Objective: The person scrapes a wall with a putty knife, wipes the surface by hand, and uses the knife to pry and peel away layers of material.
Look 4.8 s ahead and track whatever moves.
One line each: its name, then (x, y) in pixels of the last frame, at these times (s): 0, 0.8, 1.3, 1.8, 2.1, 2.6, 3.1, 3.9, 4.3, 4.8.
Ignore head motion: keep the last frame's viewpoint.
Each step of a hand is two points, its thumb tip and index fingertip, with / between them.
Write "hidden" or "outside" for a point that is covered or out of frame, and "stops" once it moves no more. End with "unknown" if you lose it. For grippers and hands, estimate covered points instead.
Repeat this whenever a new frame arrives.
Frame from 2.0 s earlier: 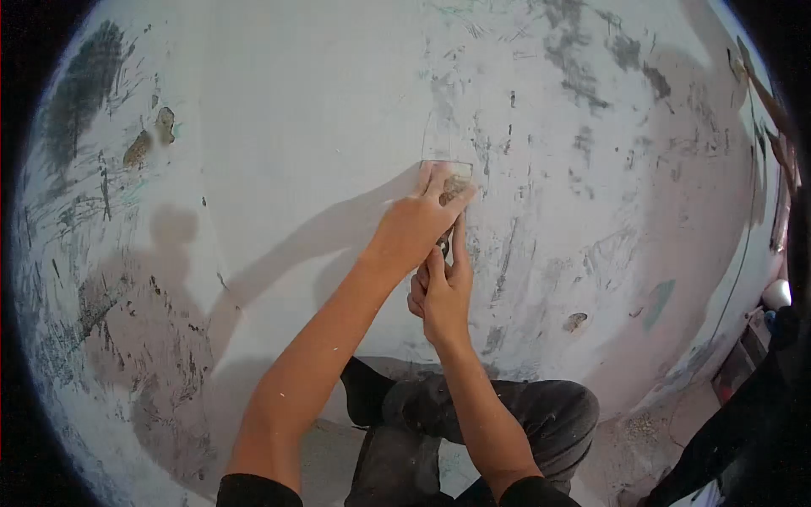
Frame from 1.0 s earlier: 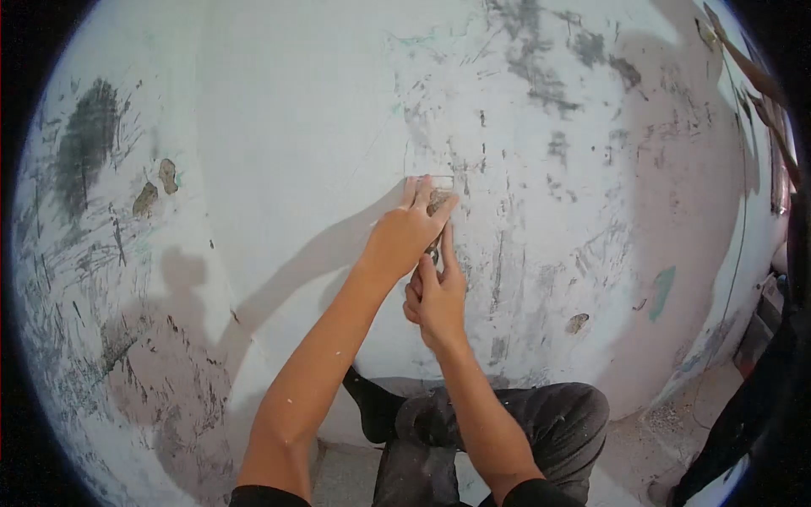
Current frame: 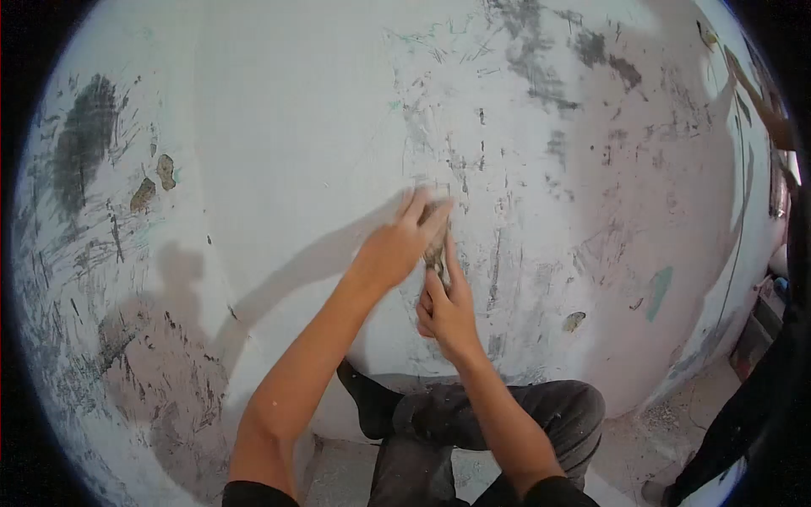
metal putty knife with black handle: (435, 231) (435, 366) (432, 365) (433, 369) (435, 369) (441, 364) (433, 224) (429, 220) (419, 227) (429, 197)
left hand: (415, 242)/(447, 205) (414, 186)/(402, 103) (395, 166)/(400, 97) (397, 174)/(398, 103) (401, 171)/(397, 99) (394, 164)/(399, 100) (386, 180)/(394, 102) (404, 176)/(398, 98) (405, 178)/(398, 102) (409, 170)/(394, 100)
right hand: (430, 278)/(449, 242) (465, 383)/(458, 362) (463, 383)/(458, 362) (461, 383)/(456, 363) (461, 385)/(455, 364) (463, 375)/(455, 352) (433, 258)/(448, 220) (424, 249)/(443, 215) (417, 253)/(435, 218) (424, 229)/(444, 194)

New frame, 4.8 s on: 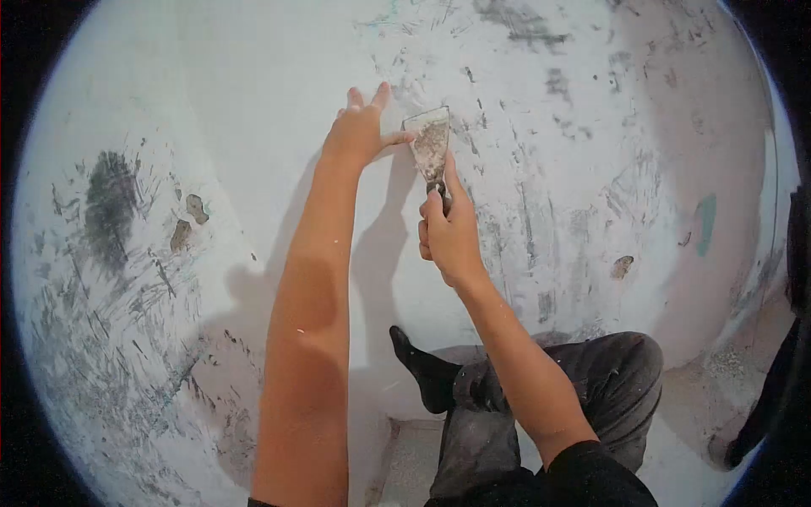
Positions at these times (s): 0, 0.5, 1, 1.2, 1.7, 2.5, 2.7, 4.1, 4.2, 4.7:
metal putty knife with black handle: (433, 167) (441, 185) (514, 189) (553, 309) (552, 349) (544, 293) (539, 192) (465, 93) (455, 98) (455, 86)
left hand: (413, 145)/(380, 83) (389, 137)/(383, 87) (359, 135)/(384, 91) (384, 134)/(384, 87) (407, 129)/(382, 89) (404, 137)/(382, 94) (397, 165)/(381, 98) stops
right hand: (434, 201)/(450, 161) (442, 219)/(454, 176) (532, 240)/(541, 178) (572, 328)/(577, 286) (573, 350)/(572, 326) (569, 233)/(566, 206) (589, 117)/(566, 93) (495, 22)/(503, 57) (479, 29)/(487, 62) (481, 13)/(502, 58)

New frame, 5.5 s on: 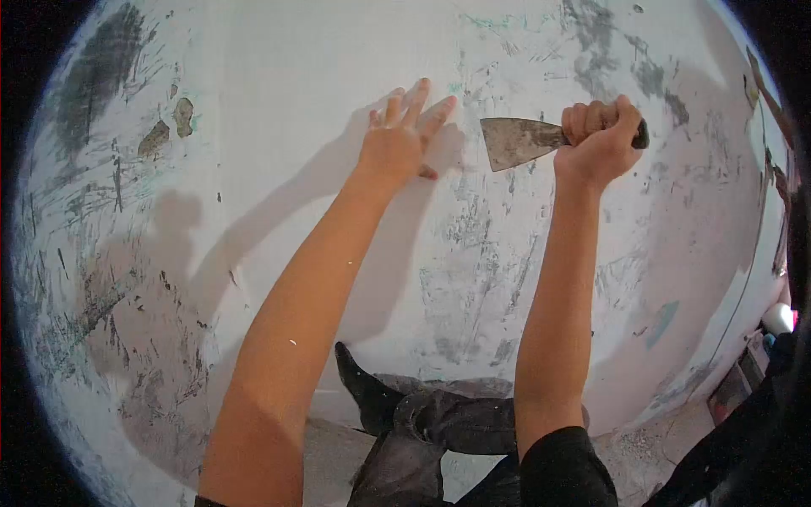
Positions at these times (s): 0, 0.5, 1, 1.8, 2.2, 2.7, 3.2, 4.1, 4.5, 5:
metal putty knife with black handle: (554, 137) (526, 134) (532, 161) (532, 149) (554, 138) (533, 154) (516, 146) (529, 147) (542, 144) (540, 147)
right hand: (611, 92)/(605, 134) (571, 75)/(570, 121) (581, 122)/(563, 165) (594, 102)/(581, 142) (615, 100)/(604, 142) (597, 116)/(587, 153) (572, 95)/(567, 125) (583, 96)/(578, 120) (595, 100)/(589, 135) (594, 103)/(590, 139)

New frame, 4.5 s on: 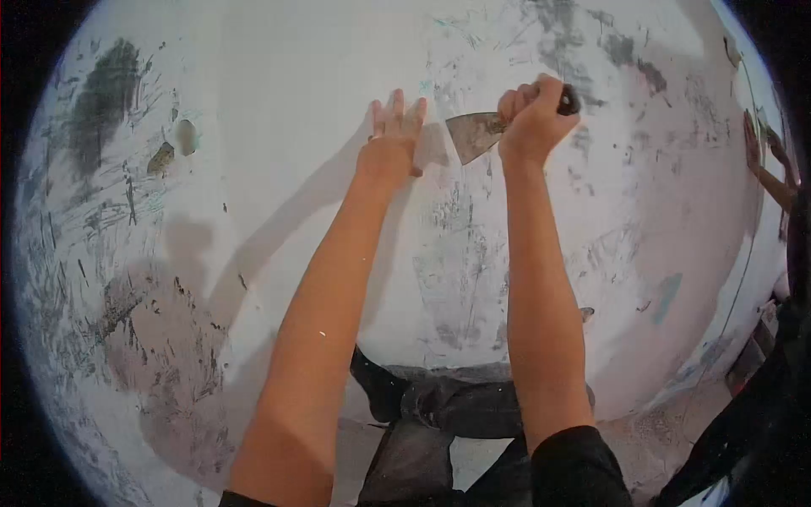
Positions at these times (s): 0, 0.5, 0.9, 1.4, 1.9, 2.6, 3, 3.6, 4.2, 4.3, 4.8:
metal putty knife with black handle: (499, 124) (498, 127) (505, 127) (503, 129) (491, 139) (522, 134) (485, 138) (494, 141) (518, 141) (483, 146) (484, 139)
right hand: (545, 75)/(544, 109) (546, 78)/(546, 112) (534, 79)/(530, 112) (553, 82)/(548, 117) (548, 94)/(555, 129) (559, 94)/(556, 132) (550, 96)/(546, 130) (545, 100)/(544, 140) (553, 103)/(550, 142) (536, 102)/(538, 140) (536, 94)/(537, 131)

